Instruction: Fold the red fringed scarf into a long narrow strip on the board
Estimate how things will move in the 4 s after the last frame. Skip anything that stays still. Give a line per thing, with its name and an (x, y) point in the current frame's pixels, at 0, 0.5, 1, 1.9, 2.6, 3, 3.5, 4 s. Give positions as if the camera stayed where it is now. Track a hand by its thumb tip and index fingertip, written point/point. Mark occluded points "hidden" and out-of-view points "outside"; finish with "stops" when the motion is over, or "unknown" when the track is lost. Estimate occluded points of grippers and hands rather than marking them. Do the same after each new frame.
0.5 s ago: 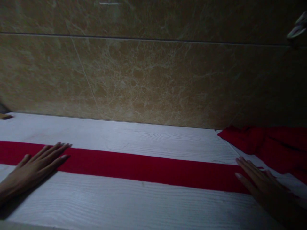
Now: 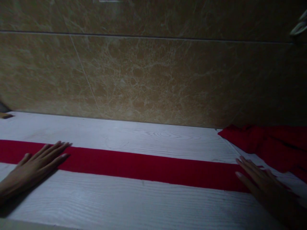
right hand: (253, 185)/(233, 177) (252, 185)/(232, 177) (198, 172)/(193, 154) (168, 169)/(166, 152) (233, 178)/(220, 166) (213, 167)/(205, 153) (124, 165)/(134, 148) (182, 168)/(180, 153)

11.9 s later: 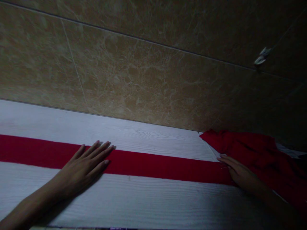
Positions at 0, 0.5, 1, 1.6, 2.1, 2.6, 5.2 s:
left hand: (105, 163)/(112, 148) (106, 164)/(113, 147) (107, 164)/(113, 147) (107, 164)/(113, 147) (107, 163)/(114, 146) (121, 162)/(126, 146) (228, 133)/(225, 123)
right hand: (229, 166)/(217, 159) (212, 167)/(206, 154) (227, 177)/(218, 164) (227, 178)/(219, 167) (226, 178)/(217, 169) (204, 163)/(201, 151) (263, 175)/(247, 165)

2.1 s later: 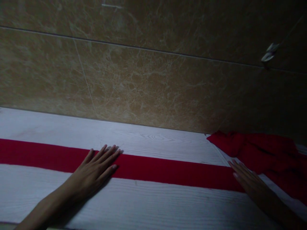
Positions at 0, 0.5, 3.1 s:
left hand: (114, 167)/(120, 151) (128, 166)/(132, 150) (235, 137)/(231, 126)
right hand: (240, 185)/(228, 174) (213, 168)/(208, 155) (282, 182)/(263, 170)

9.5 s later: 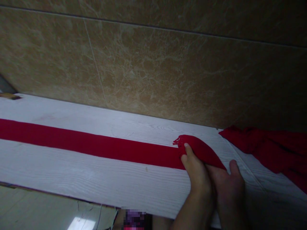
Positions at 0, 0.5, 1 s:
left hand: (185, 144)/(193, 149) (191, 139)/(194, 144) (182, 130)/(185, 142)
right hand: (226, 158)/(201, 151) (227, 161)/(206, 152) (221, 155)/(201, 143)

